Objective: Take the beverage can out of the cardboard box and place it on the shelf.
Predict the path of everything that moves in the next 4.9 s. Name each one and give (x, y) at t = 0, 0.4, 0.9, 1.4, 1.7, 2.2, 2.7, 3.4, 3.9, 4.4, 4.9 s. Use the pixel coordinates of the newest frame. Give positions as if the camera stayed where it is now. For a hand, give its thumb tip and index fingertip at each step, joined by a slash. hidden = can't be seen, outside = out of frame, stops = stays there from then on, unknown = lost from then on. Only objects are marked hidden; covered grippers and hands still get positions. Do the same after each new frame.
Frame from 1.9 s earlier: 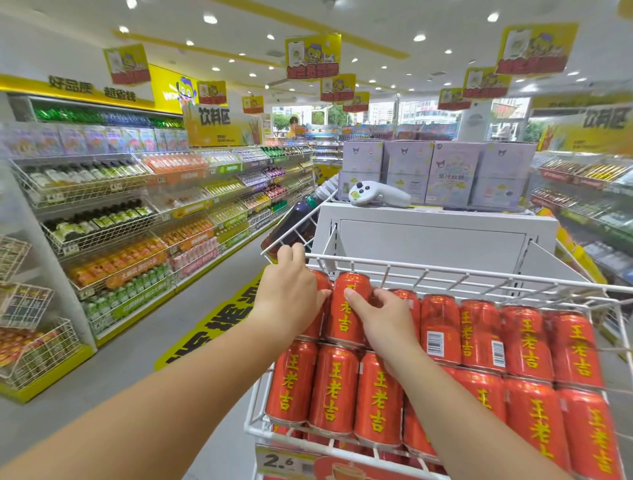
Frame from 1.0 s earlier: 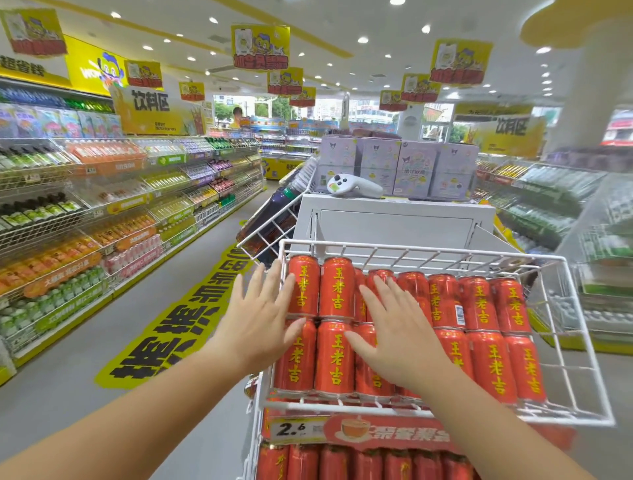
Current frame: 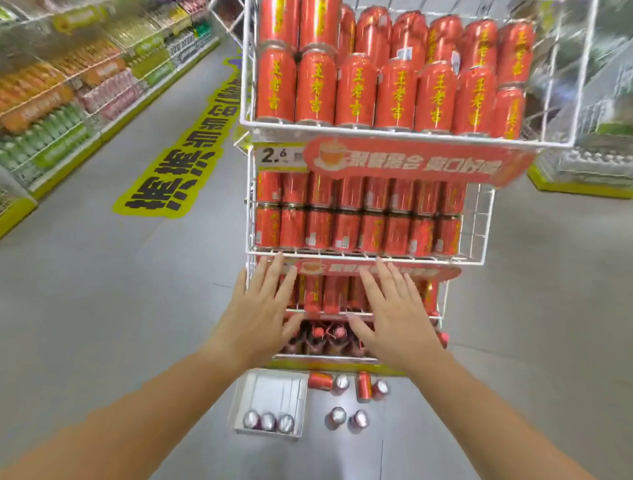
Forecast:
red beverage can: (251, 420) (251, 420) (251, 420) (251, 420) (254, 417) (256, 405) (254, 383) (243, 312) (279, 57) outside outside
red beverage can: (286, 424) (286, 424) (286, 424) (283, 425) (281, 419) (282, 408) (283, 385) (304, 308) (387, 118) (441, 9) (408, 21)
left hand: (302, 312)/(288, 273) (260, 409)/(255, 386) (248, 426)/(253, 410) (255, 430)/(257, 408) (256, 434)/(260, 407) (261, 412)/(260, 394) (259, 383)/(257, 372) (247, 310)/(252, 295) (296, 55)/(304, 55) outside outside
right hand: (349, 311)/(363, 270) (290, 410)/(299, 382) (285, 430)/(286, 408) (281, 435)/(278, 412) (276, 431)/(277, 411) (277, 408)/(284, 391) (280, 383)/(280, 380) (293, 312)/(299, 291) (361, 111)/(380, 87) outside (396, 3)/outside

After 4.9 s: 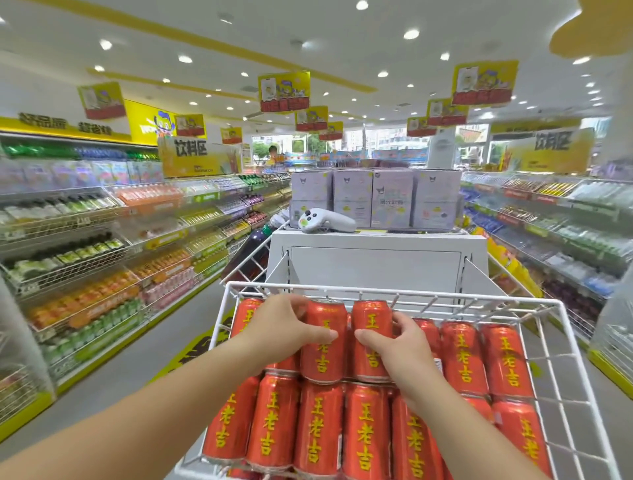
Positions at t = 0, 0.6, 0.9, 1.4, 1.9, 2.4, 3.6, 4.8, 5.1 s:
left hand: (339, 337)/(324, 308) (339, 325)/(314, 305) (336, 323)/(315, 312) (324, 337)/(306, 303) (239, 451)/(242, 373) outside outside outside outside
right hand: (353, 333)/(379, 311) (353, 335)/(382, 307) (356, 330)/(380, 312) (358, 338)/(390, 314) (309, 458)/(350, 377) outside outside outside outside

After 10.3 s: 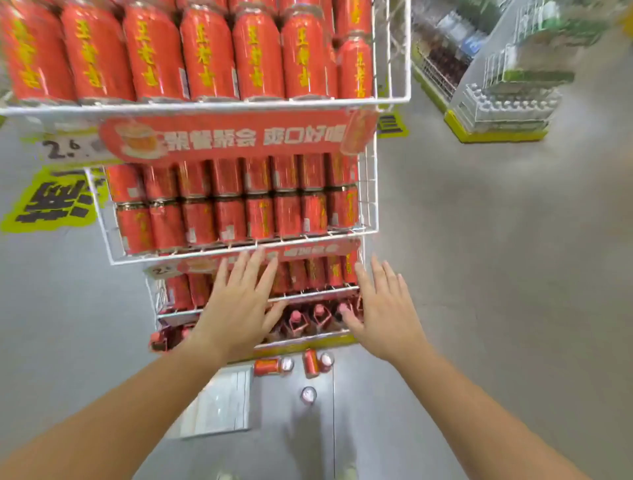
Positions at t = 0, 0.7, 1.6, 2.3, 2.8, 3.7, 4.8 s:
red beverage can: (286, 365) (286, 365) (289, 371) (292, 356) (288, 287) outside outside
red beverage can: (309, 395) (309, 395) (306, 394) (324, 366) (361, 290) outside (348, 58)
left hand: (285, 302)/(270, 265) (279, 408)/(275, 383) (293, 375)/(289, 363) (296, 355)/(294, 343) (305, 281)/(302, 270) outside outside
right hand: (343, 306)/(359, 265) (321, 419)/(330, 393) (306, 401)/(310, 388) (326, 362)/(326, 354) (364, 282)/(360, 272) outside (344, 29)/(347, 37)

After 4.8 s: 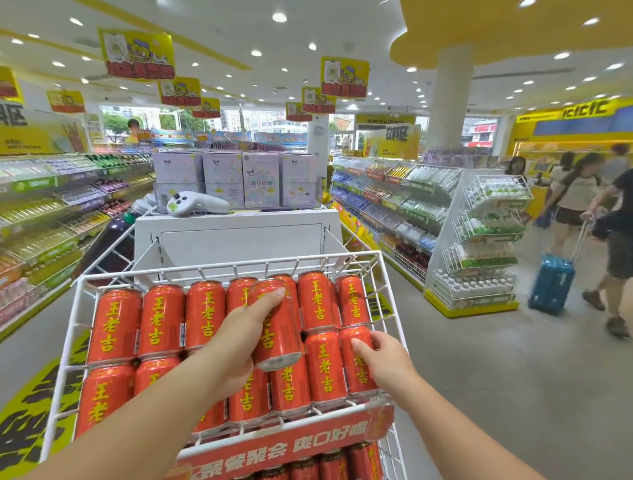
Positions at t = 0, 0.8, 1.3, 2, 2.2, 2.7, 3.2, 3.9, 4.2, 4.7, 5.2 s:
red beverage can: (274, 325) (358, 293) (354, 296) (357, 296) (348, 295) stops
left hand: (286, 291)/(294, 304) (373, 270)/(360, 284) (365, 270)/(328, 274) (364, 286)/(331, 275) (366, 337)/(337, 300) (315, 477)/(288, 417) outside outside outside outside outside
right hand: (354, 339)/(355, 339) (415, 362)/(426, 333) (425, 372)/(432, 320) (425, 377)/(422, 326) (418, 385)/(414, 333) outside/(411, 406) outside outside outside outside outside

